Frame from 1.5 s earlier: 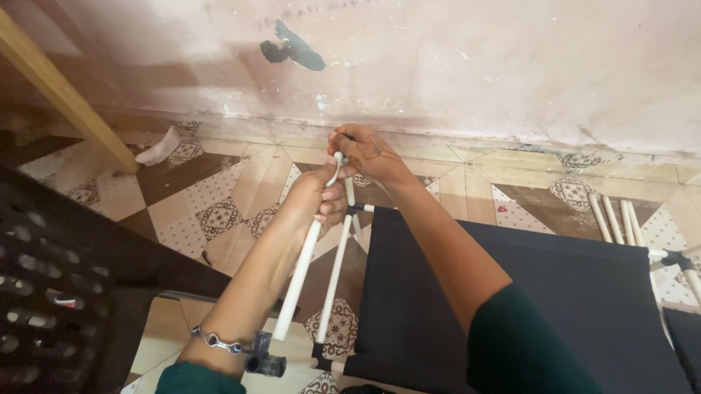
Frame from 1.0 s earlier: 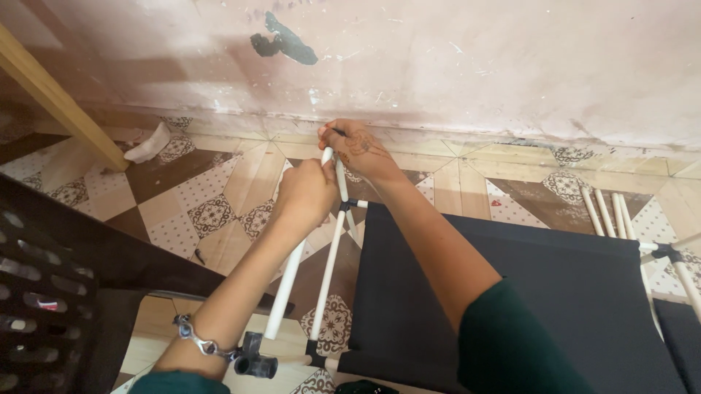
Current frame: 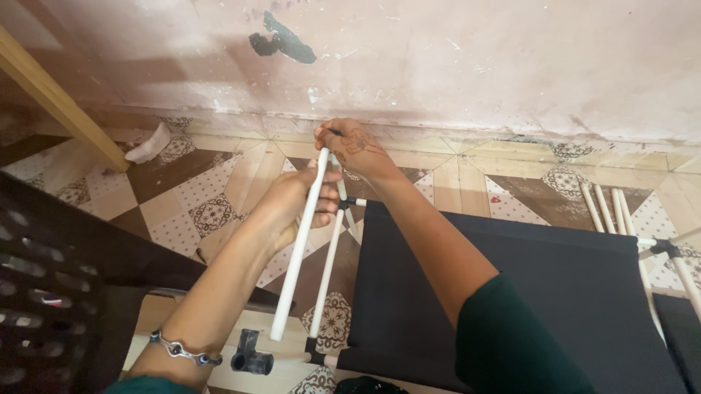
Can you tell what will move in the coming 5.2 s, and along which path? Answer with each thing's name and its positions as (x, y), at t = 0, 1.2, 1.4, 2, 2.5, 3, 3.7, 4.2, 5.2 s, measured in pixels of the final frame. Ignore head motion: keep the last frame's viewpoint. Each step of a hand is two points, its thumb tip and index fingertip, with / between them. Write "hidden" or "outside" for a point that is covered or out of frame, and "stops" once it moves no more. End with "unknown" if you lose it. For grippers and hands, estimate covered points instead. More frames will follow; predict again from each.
white plastic pipe: (300, 244) (298, 244) (300, 245) (302, 246) (307, 251) (300, 249) (300, 254) (322, 233) (688, 310)
left hand: (312, 165)/(337, 181) (323, 167)/(336, 182) (317, 169)/(337, 183) (328, 175)/(328, 193) (319, 165)/(335, 192) (324, 164)/(330, 192) (338, 181)/(337, 192) (348, 189)/(334, 185) outside
right hand: (319, 133)/(320, 144) (321, 132)/(319, 140) (320, 132)/(319, 142) (322, 132)/(321, 139) (319, 132)/(321, 141) (320, 132)/(320, 139) (315, 126)/(319, 142) (354, 102)/(344, 118) (661, 367)/(618, 335)

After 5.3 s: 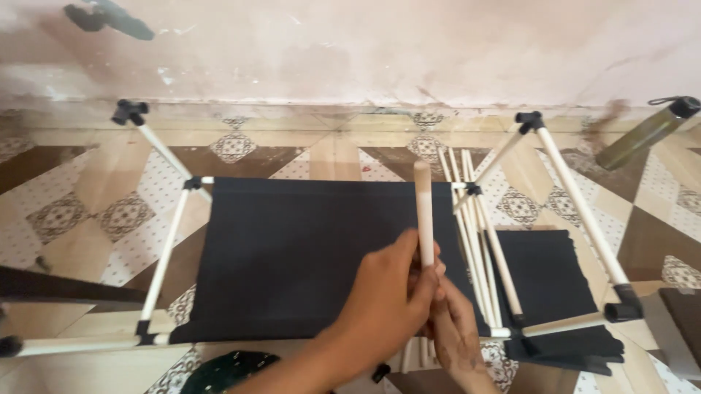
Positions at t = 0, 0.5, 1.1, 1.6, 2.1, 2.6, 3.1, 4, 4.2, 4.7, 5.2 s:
white plastic pipe: (425, 235) (444, 362) (371, 370) (449, 374) hidden hidden hidden hidden hidden hidden hidden
white plastic pipe: (580, 204) (580, 204) (580, 204) (580, 204) (580, 204) (580, 204) (580, 204) (580, 204) (580, 204) (573, 182) (563, 176)
black plastic corner connector: (624, 306) (624, 306) (624, 306) (624, 306) (624, 306) (624, 306) (624, 306) (624, 306) (624, 306) (621, 280) (614, 272)
left hand: (435, 267)/(432, 261) (444, 357)/(445, 341) (395, 371)/(389, 351) (389, 356)/(389, 346) (396, 365)/(399, 358) (407, 382)/(406, 366) (398, 377)/(404, 362) (452, 379)/(464, 373) (553, 300)/(576, 277) (597, 264)/(599, 259) (587, 244)/(589, 242)
right hand: (437, 284)/(409, 273) (447, 353)/(440, 336) (411, 374)/(404, 361) (441, 347)/(447, 331) (414, 349)/(432, 340) (426, 342)/(439, 325) (416, 365)/(430, 327) outside/(531, 377) (674, 338)/(671, 326) (638, 282)/(581, 276) (625, 278)/(575, 272)

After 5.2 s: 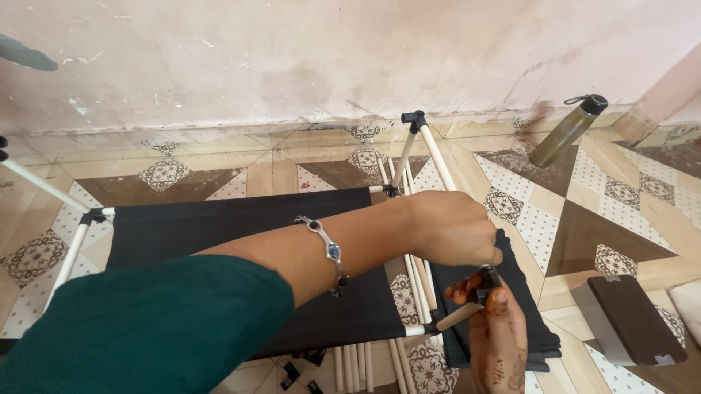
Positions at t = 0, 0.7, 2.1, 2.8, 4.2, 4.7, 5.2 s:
black plastic corner connector: (487, 286) (484, 286) (477, 297) (478, 295) (477, 288) (483, 289) (498, 302)
left hand: (474, 256)/(479, 253) (469, 262)/(473, 260) (475, 264)/(469, 258) (470, 262)/(461, 261) (468, 259)/(470, 254) (467, 253)/(485, 239) (402, 130)/(415, 114)
right hand: (505, 289)/(468, 284) (504, 290)/(467, 283) (498, 296)/(461, 281) (494, 297)/(459, 285) (495, 289)/(458, 282) (532, 289)/(480, 276) (468, 162)/(436, 179)

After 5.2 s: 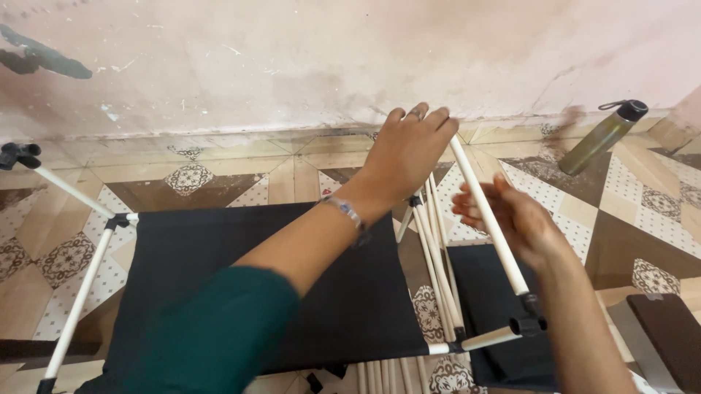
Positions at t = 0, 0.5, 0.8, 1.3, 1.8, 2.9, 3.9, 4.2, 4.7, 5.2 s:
white plastic pipe: (487, 214) (487, 214) (488, 214) (487, 216) (478, 224) (456, 200) outside outside (360, 386) hidden
left hand: (434, 142)/(447, 125) (445, 125)/(446, 131) (440, 133)/(446, 133) (442, 133)/(444, 136) (443, 135)/(444, 134) (454, 139)/(467, 129) outside outside/(356, 379) outside/(350, 375) outside
right hand: (502, 174)/(466, 190) (457, 136)/(441, 144) (462, 134)/(456, 134) (463, 140)/(453, 145) (461, 139)/(452, 152) (469, 156)/(460, 159) outside outside outside (477, 393)/(486, 388)

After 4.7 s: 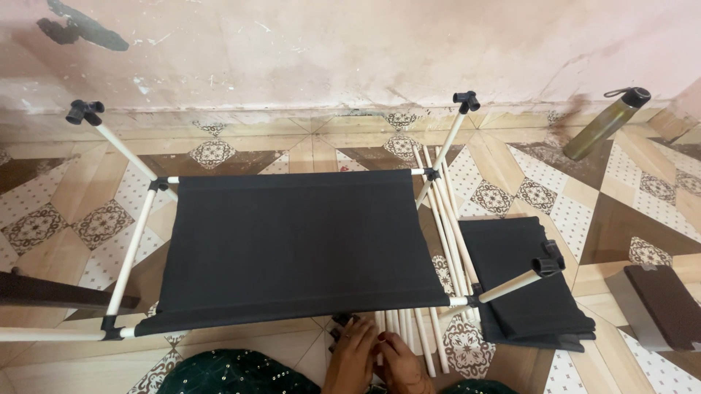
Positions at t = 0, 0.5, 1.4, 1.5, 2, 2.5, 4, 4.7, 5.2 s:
black plastic corner connector: (549, 260) (549, 260) (544, 256) (544, 256) (538, 251) stops
left hand: (369, 349)/(375, 325) (414, 351)/(428, 335) (549, 275)/(580, 237) (549, 272)/(576, 236) (574, 277)/(554, 232) (538, 266)/(557, 253) (552, 262)/(565, 246) (544, 263)/(560, 249) (534, 260)/(533, 244)
right hand: (379, 362)/(376, 346) (499, 323)/(507, 316) (522, 288)/(495, 284) (520, 285)/(497, 282) (506, 276)/(499, 270) (516, 282)/(496, 282) (509, 278)/(496, 262) (504, 279)/(494, 264) (502, 281)/(493, 265)

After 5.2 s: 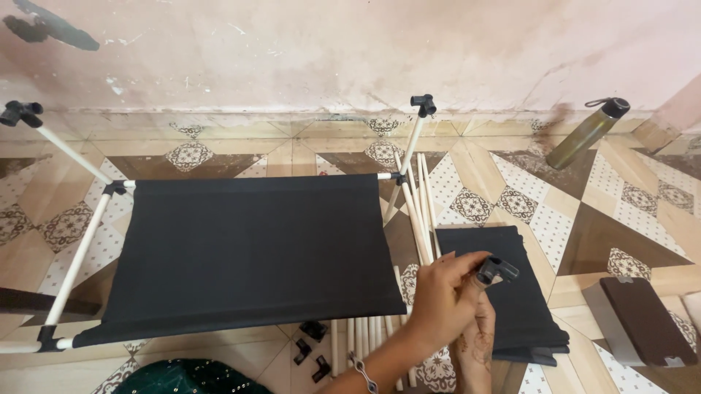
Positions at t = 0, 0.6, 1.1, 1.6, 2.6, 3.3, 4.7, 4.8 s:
black plastic corner connector: (496, 269) (500, 269) (490, 262) (494, 252) (483, 251) (489, 255) (489, 247) (487, 248)
left hand: (487, 276)/(488, 259) (484, 278)/(487, 268) (473, 278)/(475, 269) (470, 279)/(477, 266) (467, 283)/(471, 269) (467, 279)/(473, 260) stops
right hand: (463, 296)/(455, 278) (495, 302)/(516, 290) (473, 255)/(506, 252) (509, 254)/(506, 228) (454, 255)/(503, 230) (502, 270)/(513, 250) (494, 255)/(507, 246) (506, 255)/(507, 243)

